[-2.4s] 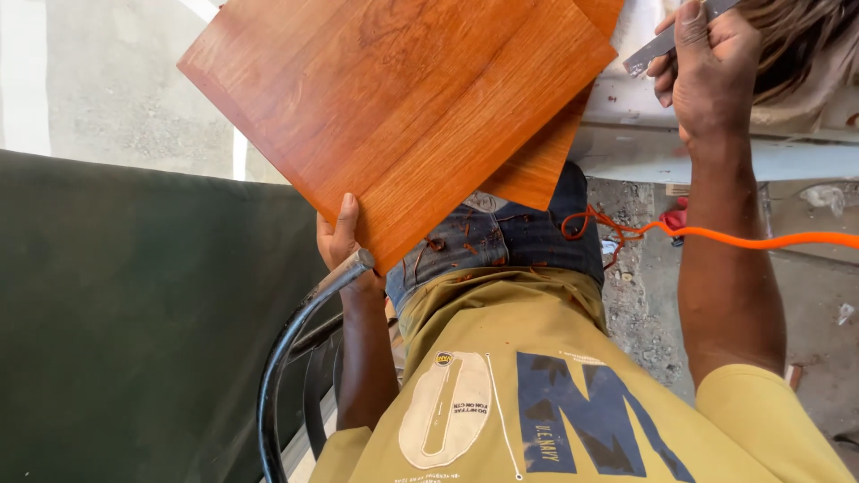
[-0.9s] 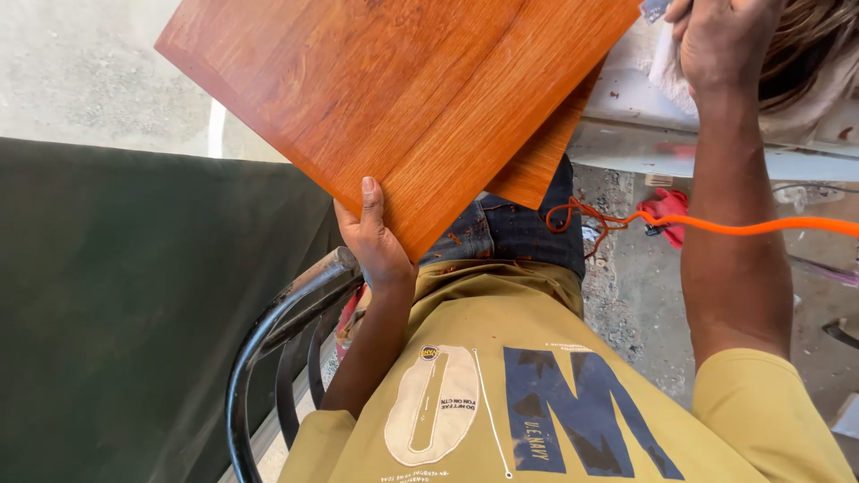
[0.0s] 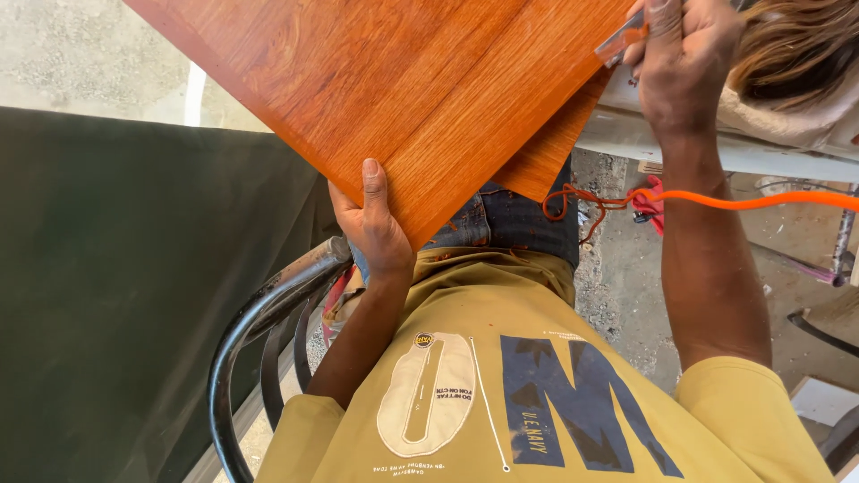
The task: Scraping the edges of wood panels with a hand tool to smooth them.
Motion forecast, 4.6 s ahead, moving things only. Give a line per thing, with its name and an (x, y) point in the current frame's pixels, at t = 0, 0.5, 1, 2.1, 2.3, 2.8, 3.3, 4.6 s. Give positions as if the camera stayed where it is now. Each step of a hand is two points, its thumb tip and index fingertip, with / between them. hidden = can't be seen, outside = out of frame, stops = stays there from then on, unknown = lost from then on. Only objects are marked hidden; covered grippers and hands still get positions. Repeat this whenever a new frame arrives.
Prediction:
large orange wood-grain panel: (389, 64) (400, 79) (404, 97) (394, 91) (394, 94) (397, 105) (397, 109) (400, 126)
flat metal scraper with bent end: (642, 24) (609, 63) (500, 186) (632, 35) (630, 38) (577, 80) (627, 61) (608, 53)
right hand: outside/(634, 28) (568, 75)/(559, 92) (453, 202)/(457, 216) (638, 6)/(633, 53) (611, 23)/(611, 54) (533, 95)/(535, 108) (587, 70)/(577, 89) (571, 54)/(576, 88)

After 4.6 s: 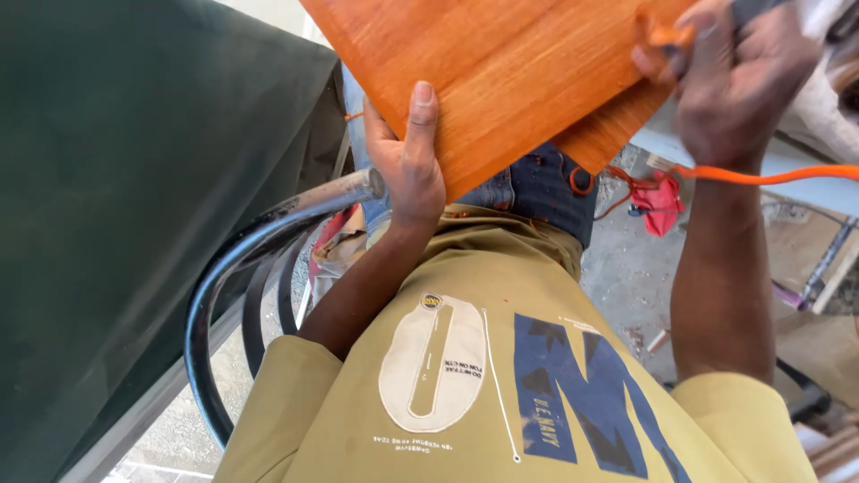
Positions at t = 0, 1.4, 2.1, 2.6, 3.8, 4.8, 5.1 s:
large orange wood-grain panel: (490, 47) (549, 54) (541, 53) (537, 56) (542, 57) (545, 62) (548, 61)
flat metal scraper with bent end: (741, 11) (651, 228) (729, 48) (696, 78) (737, 56) (634, 170) (618, 209)
left hand: (422, 95)/(398, 60) (574, 221)/(565, 185) (512, 155)/(498, 145) (510, 146)/(503, 140) (513, 147)/(506, 137) (511, 143)/(503, 166) (543, 224)/(548, 206)
right hand: (698, 3)/(681, 49) (578, 214)/(577, 199) (700, 36)/(683, 58) (623, 94)/(616, 105) (689, 50)/(675, 67) (558, 182)/(560, 176) (569, 210)/(560, 191)

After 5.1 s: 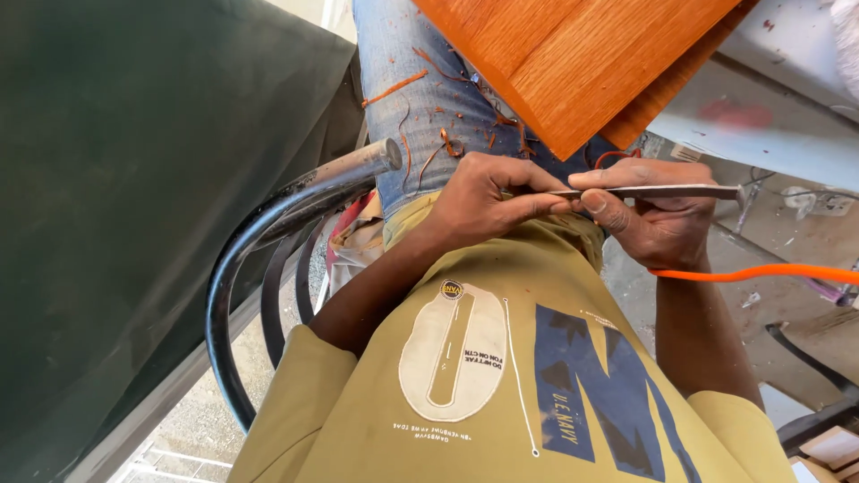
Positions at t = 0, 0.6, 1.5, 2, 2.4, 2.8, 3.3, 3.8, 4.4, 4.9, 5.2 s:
large orange wood-grain panel: (570, 40) (570, 40) outside outside outside outside outside outside outside outside outside
flat metal scraper with bent end: (644, 192) (663, 163) (767, 163) (841, 58) outside outside outside outside outside (681, 84) (710, 155)
left hand: (564, 208)/(570, 190) (443, 72)/(446, 62) outside (358, 20)/(366, 48) (397, 49)/(412, 54) (433, 36)/(436, 6) (442, 21)/(442, 2) (449, 7)/(452, 1) (433, 35)/(433, 5) (441, 22)/(440, 1) (444, 14)/(454, 6)
right hand: (592, 193)/(582, 174) (622, 147)/(622, 146) (773, 130)/(694, 169) (846, 6)/(782, 23) outside outside outside outside outside (643, 75)/(606, 103) (708, 165)/(620, 149)

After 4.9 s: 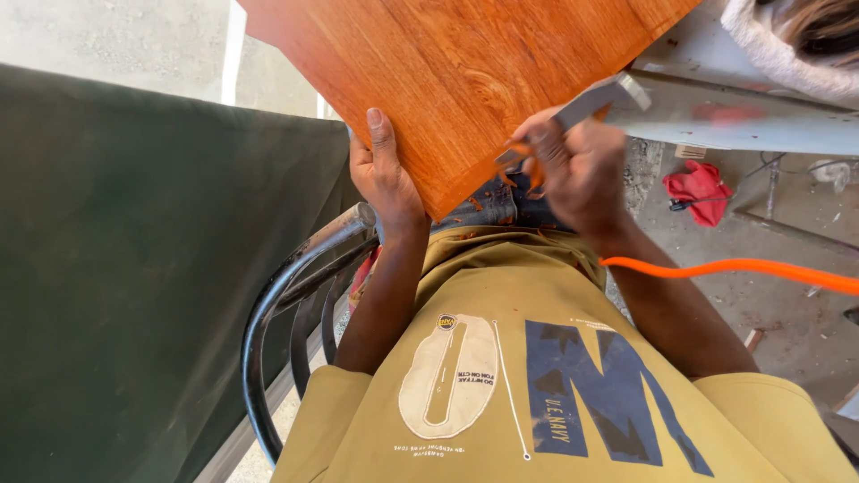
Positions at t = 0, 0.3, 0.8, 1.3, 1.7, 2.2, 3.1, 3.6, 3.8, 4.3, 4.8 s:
large orange wood-grain panel: (456, 56) (456, 52) (451, 54) (450, 58) (449, 66) (456, 67) (460, 75) (463, 76) (469, 82) (472, 90) (474, 89)
flat metal scraper with bent end: (570, 115) (589, 168) outside (680, 21) (646, 45) (575, 143) outside (679, 30) (675, 34) (609, 70) (553, 119)
right hand: (535, 115)/(521, 140) (582, 177)/(528, 175) outside outside/(676, 32) (613, 41)/(590, 76) (523, 145)/(525, 155) outside/(726, 9) (625, 35)/(620, 54) (619, 44)/(613, 63) (555, 82)/(557, 101) (504, 125)/(512, 149)

